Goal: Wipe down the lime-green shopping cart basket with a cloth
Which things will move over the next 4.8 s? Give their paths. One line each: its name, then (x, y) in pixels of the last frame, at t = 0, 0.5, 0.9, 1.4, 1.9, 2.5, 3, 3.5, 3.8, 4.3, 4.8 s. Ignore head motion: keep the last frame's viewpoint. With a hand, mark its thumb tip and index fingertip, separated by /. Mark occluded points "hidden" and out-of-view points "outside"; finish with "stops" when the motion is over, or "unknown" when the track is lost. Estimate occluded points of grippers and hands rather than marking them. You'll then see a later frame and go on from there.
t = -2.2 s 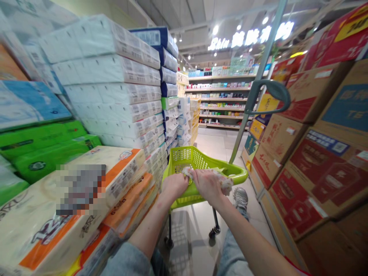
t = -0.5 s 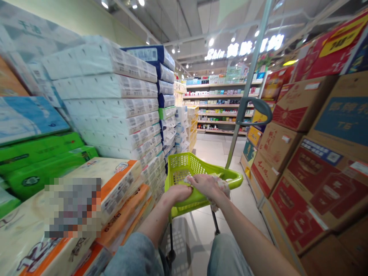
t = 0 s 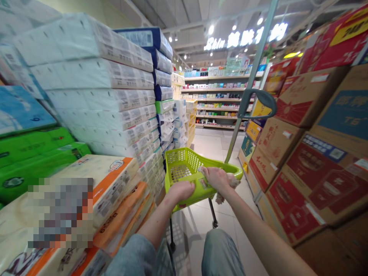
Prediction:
lime-green shopping cart: (193, 179) (191, 177) (191, 171) (194, 175) (197, 179) (197, 179) (198, 182) stops
whitish patterned cloth: (224, 183) (220, 183) (225, 179) (225, 177) (233, 180) (226, 178) (231, 180) (227, 195) (227, 201) (232, 202) (232, 206)
right hand: (204, 167)/(207, 175) (205, 166)/(208, 174) (212, 163)/(215, 170) (218, 162)/(219, 170) (217, 167)/(218, 172) (218, 178)/(213, 176) (227, 176)/(221, 178) (224, 194)/(216, 192) (221, 196)/(219, 204) (223, 192)/(223, 200) (226, 200)/(225, 202)

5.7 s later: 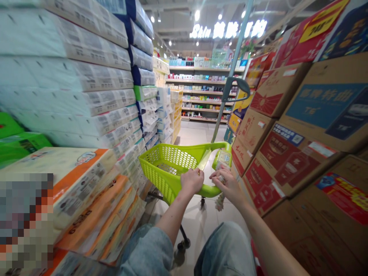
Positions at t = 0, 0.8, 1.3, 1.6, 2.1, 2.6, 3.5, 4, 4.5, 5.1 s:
whitish patterned cloth: (221, 188) (213, 196) (218, 191) (218, 189) (221, 184) (220, 184) (219, 178) (221, 169) (219, 163) (211, 175)
right hand: (213, 178)/(214, 181) (208, 188)/(211, 192) (210, 183)/(213, 187) (209, 180)/(212, 183) (213, 175)/(212, 176) (212, 176)/(212, 177) (208, 168)/(210, 170) (210, 151)/(211, 153) (214, 148)/(216, 150) (202, 167)/(206, 171)

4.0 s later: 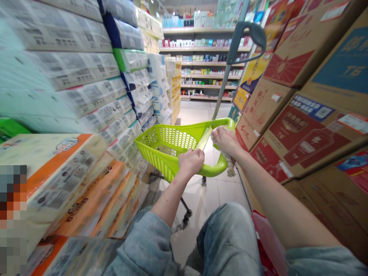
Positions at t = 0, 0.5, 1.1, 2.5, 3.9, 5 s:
lime-green shopping cart: (178, 151) (178, 151) (178, 151) (178, 157) (181, 166) (180, 168)
whitish patterned cloth: (225, 152) (223, 145) (214, 159) (212, 184) (243, 171) (238, 176)
left hand: (201, 152)/(200, 156) (201, 151)/(200, 156) (197, 152)/(196, 156) (201, 154)/(198, 160) (206, 171)/(199, 177) (215, 177)/(203, 181)
right hand: (213, 131)/(214, 134) (217, 127)/(220, 130) (204, 151)/(207, 155) (211, 169)/(216, 179) (250, 158)/(239, 158) (236, 167)/(235, 171)

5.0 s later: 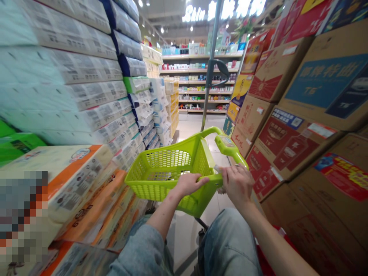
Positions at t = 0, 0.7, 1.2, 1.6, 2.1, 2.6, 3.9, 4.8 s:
whitish patterned cloth: (227, 177) (227, 173) (219, 175) (219, 175) (219, 172) (218, 172) (208, 153) (215, 162)
left hand: (208, 179)/(199, 185) (192, 173)/(185, 182) (196, 176)/(189, 185) (195, 177)/(189, 186) (195, 177)/(189, 187) (194, 177)/(189, 187) (197, 180)/(194, 191) (196, 177)/(192, 187)
right hand: (224, 168)/(225, 174) (220, 149)/(219, 157) (207, 161)/(210, 163) (206, 165)/(208, 166) (211, 165)/(207, 156) (207, 162)/(213, 163) (199, 142)/(203, 144) (204, 150)/(208, 150)

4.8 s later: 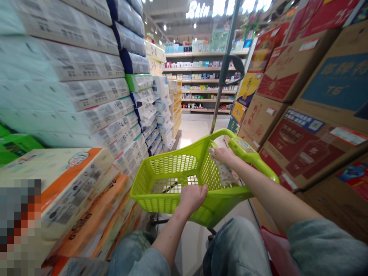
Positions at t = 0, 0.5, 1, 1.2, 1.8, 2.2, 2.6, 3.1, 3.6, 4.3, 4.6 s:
whitish patterned cloth: (224, 168) (226, 172) (227, 174) (227, 170) (230, 189) (225, 189) (237, 186) (232, 192) (252, 182) (262, 174) (261, 172)
right hand: (212, 154)/(216, 153) (216, 163)/(219, 162) (222, 170)/(225, 171) (225, 162)/(227, 165) (225, 183)/(229, 186) (223, 178)/(227, 181) (236, 176)/(239, 179) (228, 183)/(232, 188) (255, 172)/(254, 177) (271, 163)/(264, 164) (270, 161)/(263, 163)

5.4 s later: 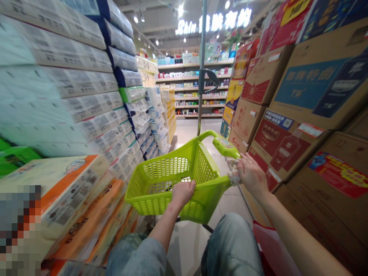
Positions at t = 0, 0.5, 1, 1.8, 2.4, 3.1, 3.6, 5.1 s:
whitish patterned cloth: (235, 171) (231, 178) (231, 178) (222, 178) (219, 181) stops
right hand: (239, 163)/(235, 160) (235, 171)/(232, 170) (234, 170)/(233, 173) (224, 167)/(226, 173) (218, 172)/(222, 175) (215, 167)/(219, 173) (216, 171)/(218, 175) (222, 183)/(218, 175)

